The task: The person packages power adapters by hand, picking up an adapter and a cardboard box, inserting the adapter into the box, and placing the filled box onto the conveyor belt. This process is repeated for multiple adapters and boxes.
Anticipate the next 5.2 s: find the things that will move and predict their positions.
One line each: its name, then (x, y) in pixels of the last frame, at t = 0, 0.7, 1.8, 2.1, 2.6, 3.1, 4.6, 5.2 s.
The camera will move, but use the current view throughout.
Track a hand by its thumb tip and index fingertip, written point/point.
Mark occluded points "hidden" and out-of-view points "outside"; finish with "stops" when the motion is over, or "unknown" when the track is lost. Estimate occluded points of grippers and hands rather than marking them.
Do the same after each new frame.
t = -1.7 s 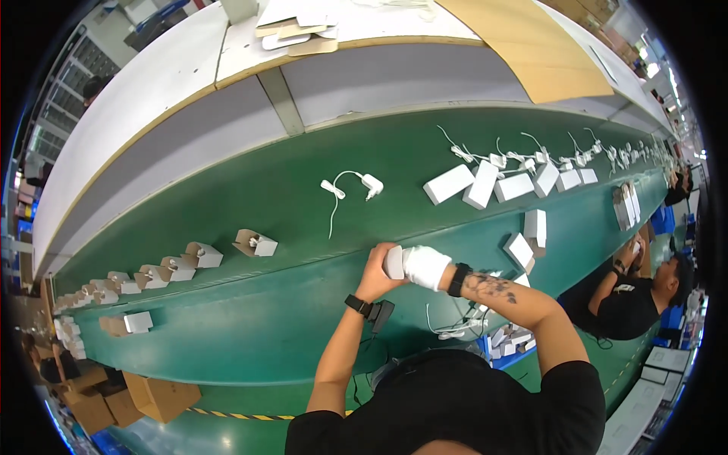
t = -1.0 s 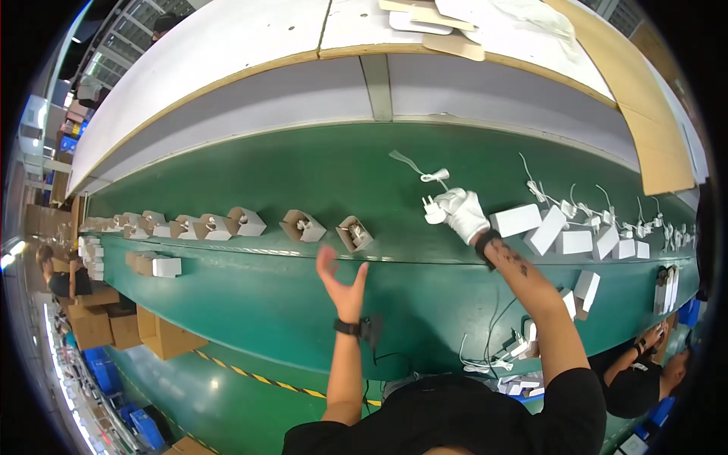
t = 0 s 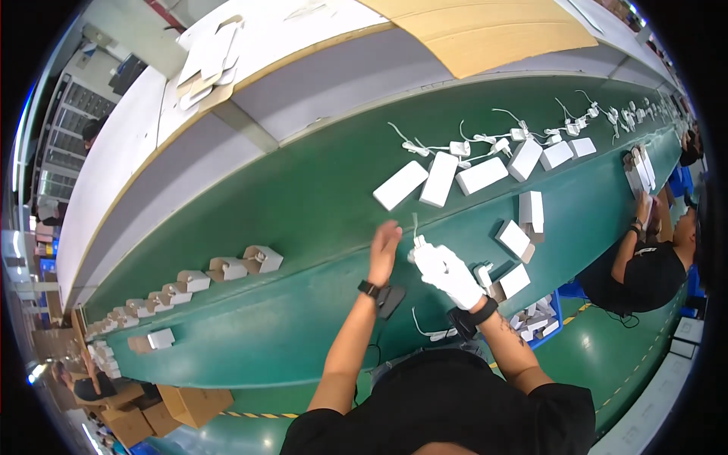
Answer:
small white cardboard box: (400, 185) (409, 242) (316, 224) (279, 247) stops
small white cardboard box: (439, 179) (439, 179) (439, 179) (439, 179) (439, 179) (397, 197) (395, 244) (348, 217)
white power adapter with cable: (423, 253) (459, 267) (321, 225) (266, 251) stops
white power adapter with cable: (483, 275) hidden (478, 263) (481, 252) (436, 290) (436, 269) (406, 239) (349, 219)
left hand: (395, 227)/(404, 222) (409, 272)/(409, 226) (330, 231)/(307, 211) (366, 275)/(363, 270) (396, 250)/(433, 255) (410, 223)/(378, 207) (413, 263)/(395, 228) (371, 237)/(350, 219)
right hand: (423, 278)/(421, 258) (468, 280)/(445, 256) (468, 266)/(479, 266) (471, 265)/(478, 260) (432, 304)/(435, 279) (455, 269)/(439, 257) (410, 255)/(410, 252) (386, 214)/(387, 205)

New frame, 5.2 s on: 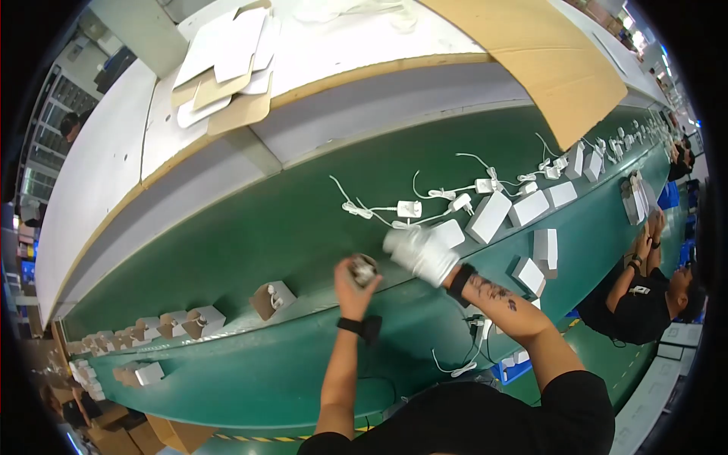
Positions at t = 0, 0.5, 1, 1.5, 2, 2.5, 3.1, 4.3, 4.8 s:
small white cardboard box: (362, 271) (256, 373) stops
small white cardboard box: (447, 234) (447, 234) (447, 234) (447, 234) (420, 263) (410, 296) (414, 343) (317, 329) (302, 376)
white power adapter with cable: (363, 272) (259, 349) stops
white power adapter with cable: (409, 209) (412, 203) (482, 312) (478, 329) (500, 330) (492, 352) (444, 372) (318, 338) (302, 377)
white power adapter with cable: (461, 202) (461, 202) (461, 202) (461, 202) (461, 202) (461, 202) (461, 202) (395, 230) (378, 233)
left hand: (378, 280)/(355, 260) (368, 315)/(342, 301) (417, 290)/(429, 278) (445, 297)/(455, 278) (424, 271)/(409, 242) (407, 317)/(406, 269) (419, 345)/(412, 295) (352, 303)/(324, 276) (334, 329)/(313, 321)
right hand: (396, 257)/(397, 247) (410, 209)/(415, 197) (504, 304)/(483, 297) (445, 314)/(450, 297) (485, 322)/(473, 296) (479, 322)/(457, 313) (437, 321)/(426, 314) (388, 238)/(402, 229) (378, 231)/(382, 218)

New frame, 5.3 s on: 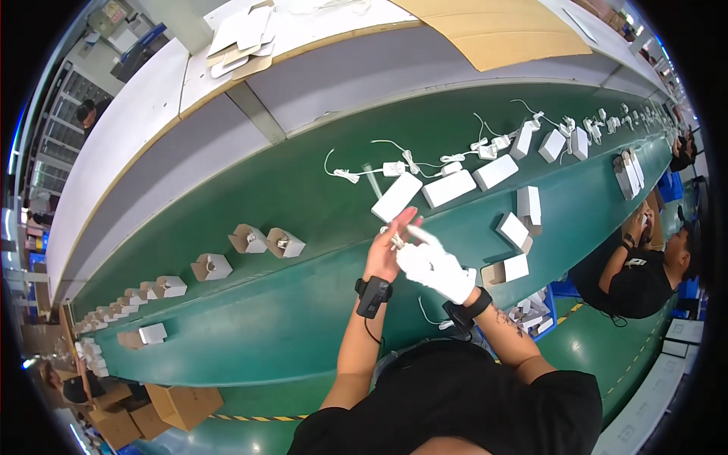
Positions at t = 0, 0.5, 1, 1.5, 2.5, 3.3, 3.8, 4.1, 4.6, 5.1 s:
small white cardboard box: (397, 197) (391, 198) (393, 232) (376, 244) (287, 235) stops
small white cardboard box: (448, 188) (448, 188) (448, 188) (448, 188) (448, 188) (402, 207) (418, 234) (417, 237) (357, 211) (307, 220)
small white cardboard box: (508, 270) (508, 270) (508, 270) (508, 270) (508, 270) (508, 270) (508, 270) (508, 270) (508, 265) (488, 238)
white power adapter with cable: (407, 253) (450, 231) (434, 225) (389, 237) (288, 230) stops
white power adapter with cable: (394, 168) (394, 168) (394, 168) (394, 168) (432, 232) (480, 220) (455, 231) (433, 232) (357, 207) (307, 215)
white power adapter with cable: (452, 168) (452, 168) (452, 168) (452, 168) (452, 168) (452, 168) (452, 168) (452, 168) (452, 168) (371, 183)
left hand: (388, 219)/(403, 210) (390, 225)/(371, 198) (390, 267)/(393, 223) (399, 272)/(388, 233) (366, 239)/(381, 224) (386, 223)/(374, 199) (408, 267)/(408, 226) (415, 268)/(405, 227) (368, 231)/(346, 207) (333, 244)/(291, 231)
right hand: (408, 265)/(406, 244) (457, 250)/(435, 243) (443, 234)/(417, 242) (399, 255)/(399, 248) (406, 271)/(410, 262) (461, 240)/(452, 226) (433, 248)/(425, 236) (419, 255)/(408, 240) (523, 249)/(528, 251) (385, 200)/(389, 187)

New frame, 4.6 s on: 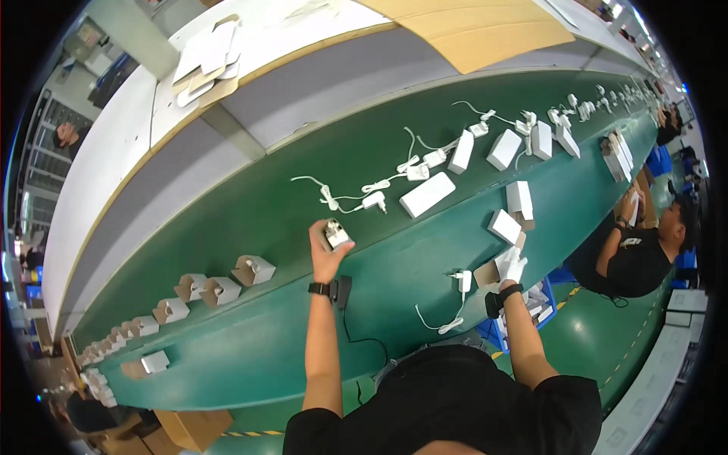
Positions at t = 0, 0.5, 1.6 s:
small white cardboard box: (336, 235) (284, 252) (284, 252)
small white cardboard box: (500, 265) (477, 244) (477, 244)
white power adapter with cable: (334, 232) (283, 249) (283, 249)
white power adapter with cable: (374, 201) (362, 204) (422, 259)
left hand: (353, 246)/(329, 224) (319, 264)/(277, 255) (358, 237)/(391, 233)
right hand: (515, 246)/(521, 247) (369, 212)/(371, 198) (426, 266)/(417, 256)

